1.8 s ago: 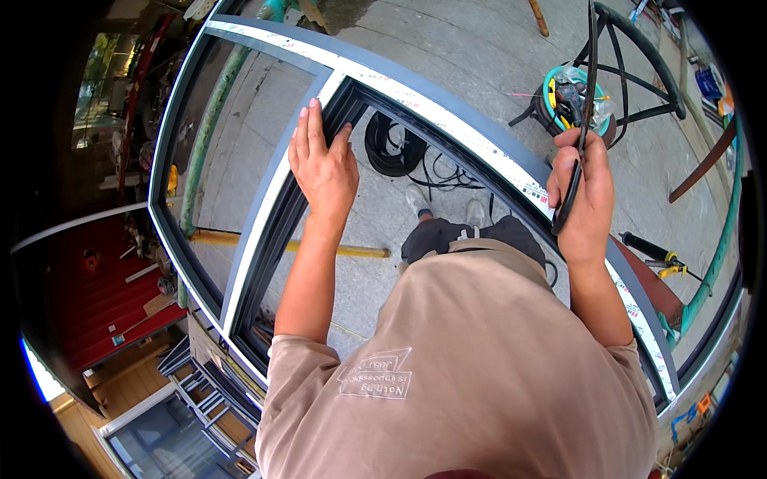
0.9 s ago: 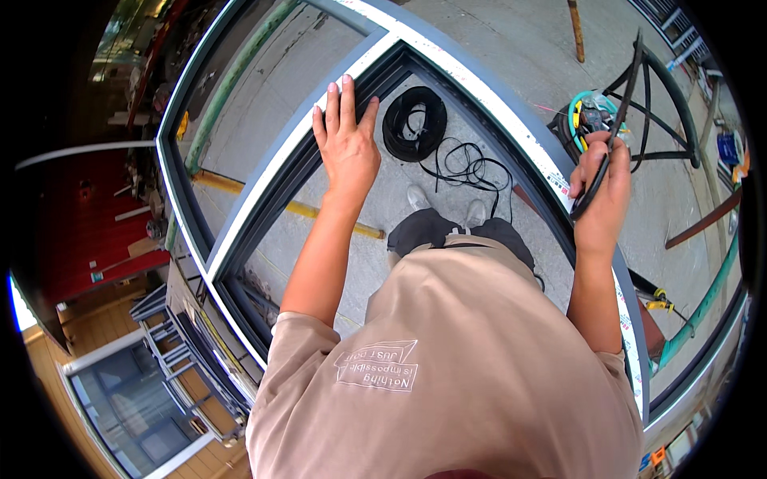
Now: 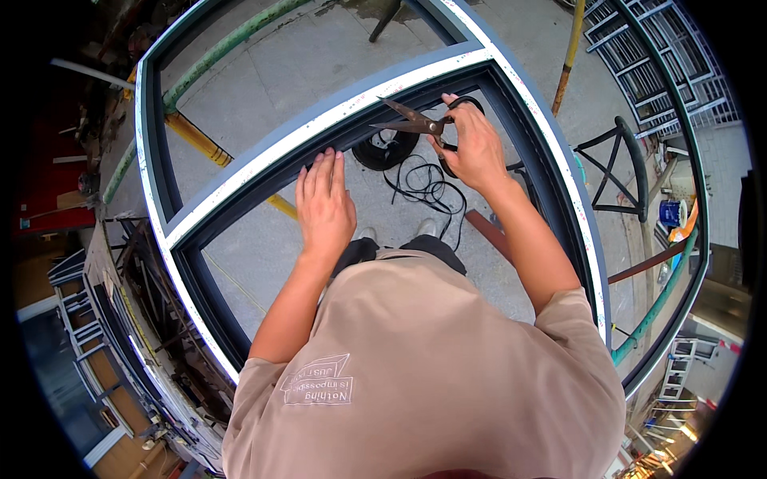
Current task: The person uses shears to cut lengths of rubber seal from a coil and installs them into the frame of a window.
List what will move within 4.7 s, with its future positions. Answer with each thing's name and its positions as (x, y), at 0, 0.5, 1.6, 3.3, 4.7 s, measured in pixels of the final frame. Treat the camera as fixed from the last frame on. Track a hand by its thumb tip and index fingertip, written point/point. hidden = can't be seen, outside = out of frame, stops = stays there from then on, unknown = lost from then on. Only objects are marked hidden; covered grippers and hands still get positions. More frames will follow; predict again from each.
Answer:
large black-handled shears: (431, 127) (418, 136) (362, 173) (325, 195) (332, 196)
left hand: (343, 196)/(339, 156) (347, 192)/(344, 151) (335, 195)/(329, 158) (271, 206)/(268, 197) (228, 234)/(231, 230)
right hand: (434, 140)/(451, 121) (434, 144)/(435, 121) (370, 178)/(374, 153) (336, 192)/(333, 174) (341, 190)/(337, 177)

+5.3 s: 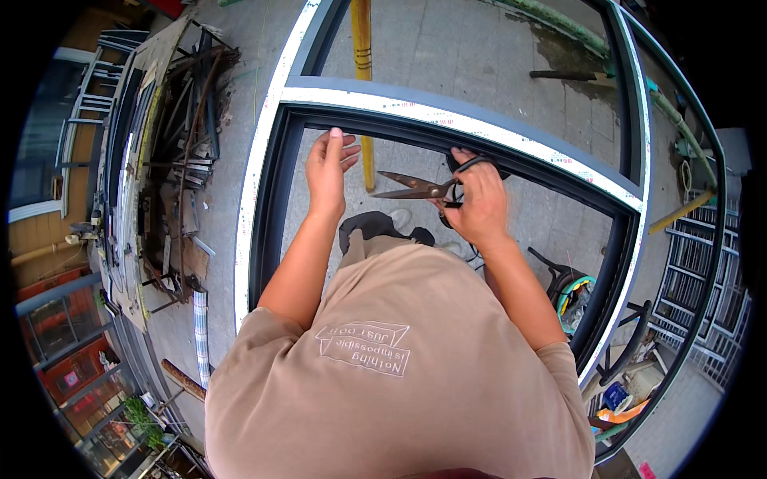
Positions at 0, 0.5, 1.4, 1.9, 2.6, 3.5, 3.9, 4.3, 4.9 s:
large black-handled shears: (434, 192) (408, 187) (394, 188) (378, 179) (373, 176) (392, 183) (414, 187) (401, 187) (439, 190)
left hand: (336, 131)/(341, 133) (334, 122)/(338, 131) (355, 126)/(357, 134) (365, 129)/(369, 136) (366, 130)/(375, 138) (312, 122)/(330, 127) (311, 121)/(330, 122) (307, 120)/(326, 123) (303, 120)/(325, 123)
right hand: (438, 197)/(458, 177) (427, 195)/(432, 171) (401, 204)/(419, 169) (382, 203)/(403, 159) (380, 199)/(400, 160) (399, 207)/(424, 168) (422, 212)/(448, 181) (408, 208)/(435, 176) (441, 213)/(474, 189)

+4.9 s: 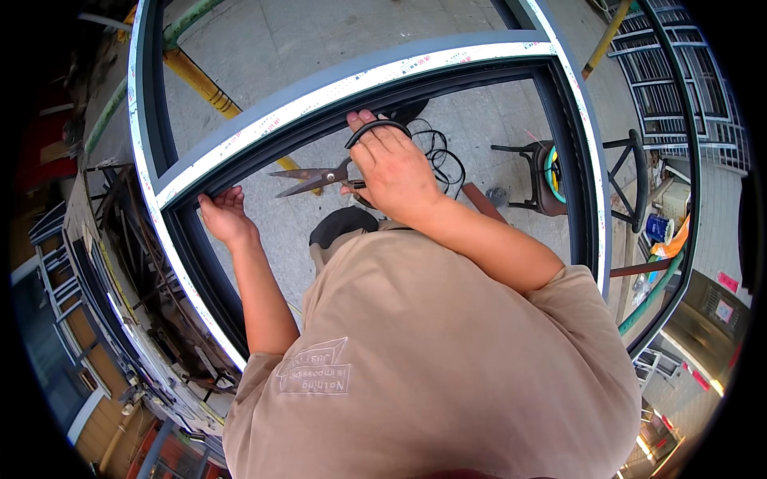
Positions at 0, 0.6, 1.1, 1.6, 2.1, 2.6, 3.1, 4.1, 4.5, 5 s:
large black-handled shears: (331, 176) (351, 160) (334, 167) (342, 161) (378, 134) (402, 122) (431, 110) (436, 105) (434, 116) (430, 119)
left hand: (198, 197)/(217, 185) (313, 182)/(297, 155) (318, 167)/(312, 137) (321, 168)/(318, 136) (327, 171)/(324, 134) (362, 154)/(361, 118) (395, 144)/(397, 105) (419, 138)/(428, 95) (427, 127)/(438, 93) (394, 139)/(408, 99)
right hand: (349, 193)/(360, 151) (371, 186)/(380, 139) (353, 192)/(366, 148) (355, 185)/(372, 140) (383, 164)/(409, 126) (406, 146)/(439, 115) (430, 132)/(465, 108) (437, 127)/(468, 103) (436, 139)/(466, 109) (433, 145)/(462, 111)

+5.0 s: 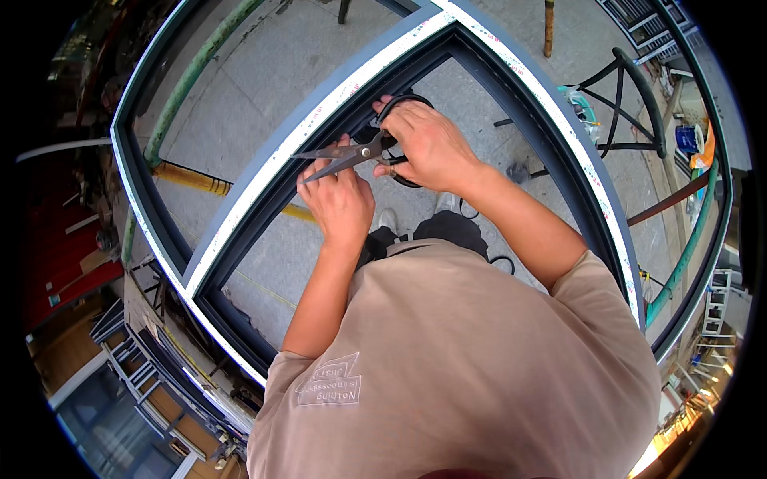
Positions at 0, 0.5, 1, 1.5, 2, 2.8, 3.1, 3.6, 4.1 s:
large black-handled shears: (366, 152) (364, 163) (354, 159) (386, 134) (375, 167) (457, 201) (476, 213) (484, 251) (476, 230)
left hand: (352, 178)/(344, 140) (343, 192)/(323, 155) (341, 199)/(318, 164) (334, 210)/(310, 176) (332, 212)/(309, 177) (300, 235)/(273, 209) (300, 235)/(268, 212) (367, 227)/(375, 207) (371, 226)/(374, 208)
right hand: (380, 174)/(392, 130) (378, 183)/(386, 137) (367, 184)/(380, 139) (394, 154)/(412, 114) (388, 180)/(398, 137) (452, 217)/(469, 203) (467, 224)/(486, 227) (473, 250)/(487, 264) (466, 237)/(482, 242)

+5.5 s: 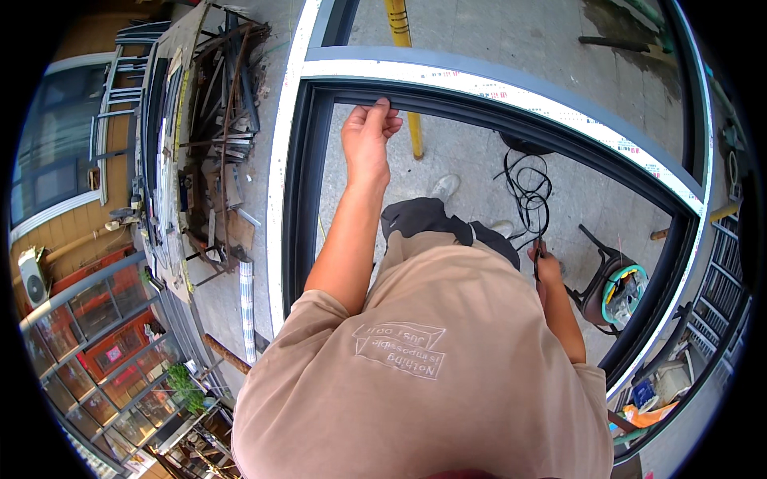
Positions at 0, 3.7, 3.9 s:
large black-handled shears: (537, 254) (409, 261) (414, 259)
right hand: (529, 253)/(539, 247) (414, 254)/(394, 248) (419, 253)/(401, 248)

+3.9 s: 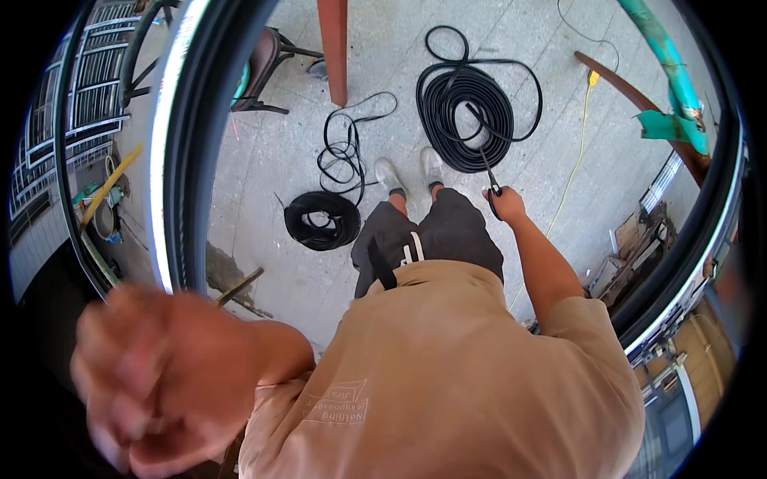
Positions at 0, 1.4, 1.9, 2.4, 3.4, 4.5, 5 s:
large black-handled shears: (493, 183) (433, 178) (449, 159) (554, 113) (516, 218) (478, 91) (479, 142)
loose length of black rubber seal: (348, 146) (354, 134) (405, 163) (481, 203) (486, 240) (423, 151) (416, 152)
right hand: (484, 193)/(499, 201) (424, 180)/(425, 191) (443, 157)/(436, 166) (591, 124)/(584, 116) (672, 389)/(666, 306) (459, 109)/(436, 112) (437, 209)/(442, 198)

